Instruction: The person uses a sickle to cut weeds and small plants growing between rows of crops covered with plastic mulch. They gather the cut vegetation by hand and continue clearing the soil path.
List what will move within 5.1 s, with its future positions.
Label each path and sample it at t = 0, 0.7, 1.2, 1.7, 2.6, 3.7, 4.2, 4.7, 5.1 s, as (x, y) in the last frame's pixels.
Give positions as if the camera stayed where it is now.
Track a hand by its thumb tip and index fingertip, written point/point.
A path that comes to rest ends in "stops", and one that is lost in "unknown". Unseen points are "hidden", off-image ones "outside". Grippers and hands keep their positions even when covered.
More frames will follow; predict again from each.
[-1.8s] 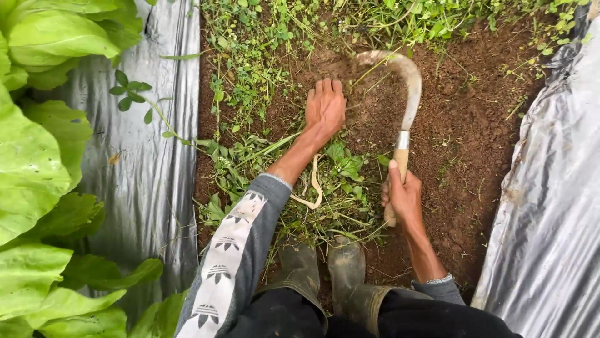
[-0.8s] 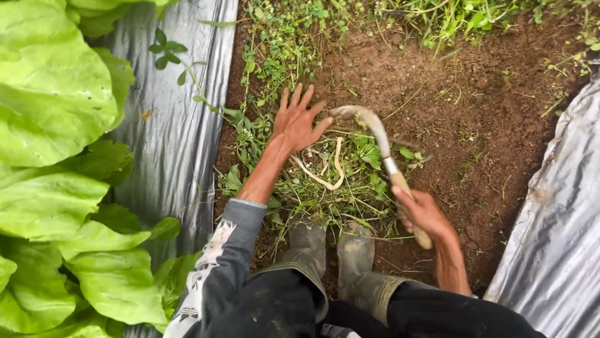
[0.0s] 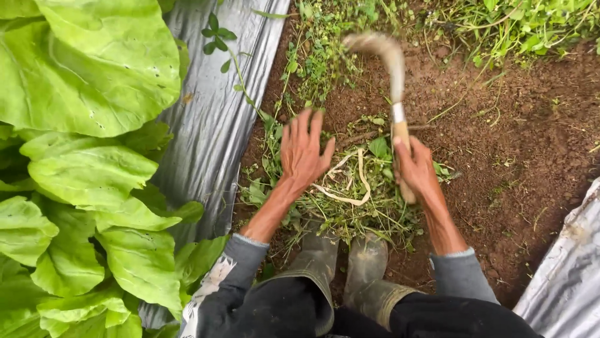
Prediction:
sickle with wooden handle: (397, 103) (393, 122) (398, 106) (382, 122) (416, 104) (389, 98) (377, 92) (369, 94) (389, 86)
left hand: (332, 137)/(318, 111) (314, 101)/(313, 94) (320, 146)/(323, 145) (308, 101)/(308, 85) (316, 143)/(319, 137) (310, 143)/(315, 126) (308, 145)/(309, 124) stops
right hand: (403, 139)/(396, 148) (392, 157)/(399, 158) (388, 147)/(391, 151) (381, 155)/(382, 166) (405, 137)/(393, 153) (389, 126)/(378, 144) (378, 122)/(369, 140) (369, 125)/(364, 147) (374, 124)/(362, 139)

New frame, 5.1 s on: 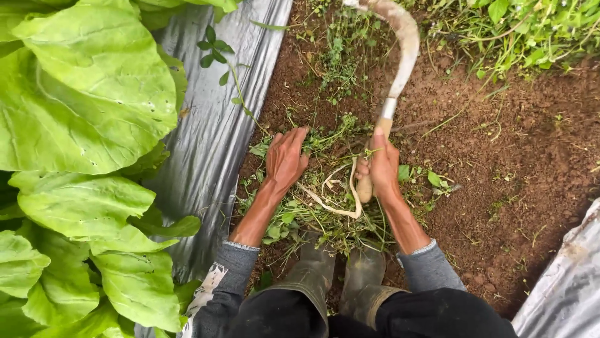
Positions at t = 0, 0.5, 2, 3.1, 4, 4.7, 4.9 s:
sickle with wooden handle: (392, 98) (369, 109) (438, 150) (394, 129) (408, 135) (443, 134) (463, 112)
bunch of small green weeds: (339, 68) (339, 68) (330, 101) (348, 88) (355, 92) hidden hidden
left hand: (306, 152)/(308, 131) (304, 153)/(306, 131) (316, 121)/(317, 108) (335, 129)/(326, 103) (335, 108)/(338, 119) (362, 95)/(360, 69) (353, 90)/(356, 82)
right hand: (376, 137)/(363, 150) (365, 146)/(357, 163) (418, 188)/(406, 203) (391, 164)/(387, 179) (408, 166)/(397, 182) (444, 174)/(430, 172) (448, 156)/(435, 155)

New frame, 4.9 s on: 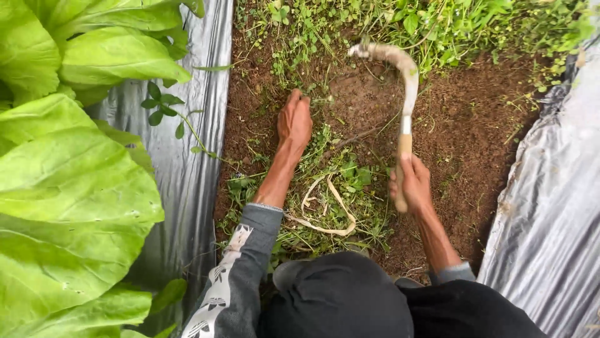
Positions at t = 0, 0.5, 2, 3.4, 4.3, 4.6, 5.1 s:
sickle with wooden handle: (407, 116) (369, 99) (370, 71) (358, 76) (337, 74) (338, 59) (341, 88)
left hand: (305, 110)/(306, 101) (311, 140)/(317, 141) (311, 151)/(310, 145) (299, 147)/(296, 134) (301, 153)/(296, 135) stops
right hand: (403, 157)/(392, 157) (371, 135)/(363, 148) (360, 109)/(355, 123) (352, 113)/(347, 126) (342, 109)/(338, 125) (343, 99)/(338, 116) (345, 117)/(341, 133)

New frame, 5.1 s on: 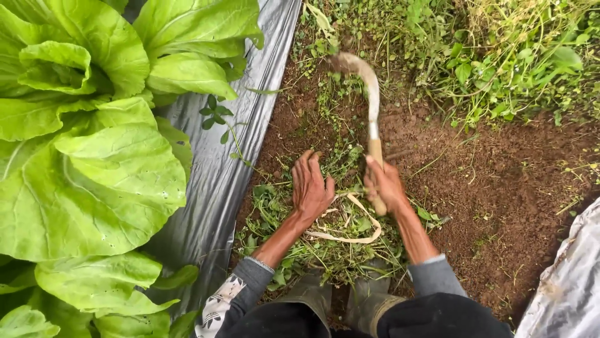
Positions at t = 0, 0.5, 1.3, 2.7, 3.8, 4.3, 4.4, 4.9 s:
sickle with wooden handle: (373, 124) (378, 105) (376, 103) (392, 120) (397, 153) (419, 162) (431, 149) (407, 140)
left hand: (325, 177)/(320, 158) (326, 180)/(320, 160) (325, 182)/(317, 158) (325, 180)/(317, 158) (323, 180)/(316, 156) (341, 153)/(336, 119) (340, 138)/(346, 104) (342, 179)/(345, 164)
right hand: (372, 151)/(366, 166) (372, 144)/(368, 158) (364, 146)/(360, 160) (376, 158)/(374, 174) (389, 196)/(395, 206) (401, 198)/(403, 207) (413, 184)/(407, 196) (403, 172)/(391, 185)

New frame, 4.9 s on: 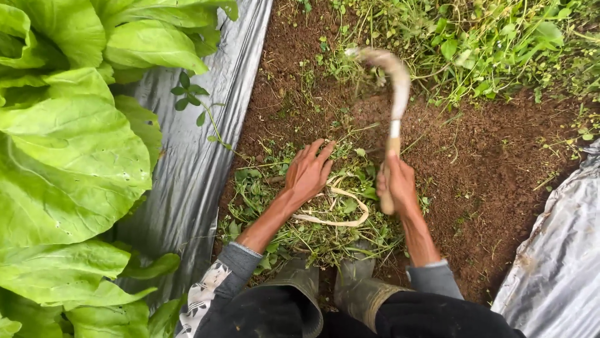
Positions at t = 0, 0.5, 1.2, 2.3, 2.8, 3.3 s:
sickle with wooden handle: (396, 121) (370, 117) (403, 118) (395, 118) (384, 125) (407, 134)
left hand: (331, 163)/(334, 147) (332, 162)/(332, 145) (300, 68)/(329, 43) (308, 65)/(312, 72) (324, 134)/(330, 134) (331, 126)/(337, 124)
right hand: (392, 154)/(380, 168) (378, 146)/(369, 162) (393, 154)/(385, 167) (385, 154)/(380, 166) (384, 155)/(381, 172) (399, 161)/(396, 178)

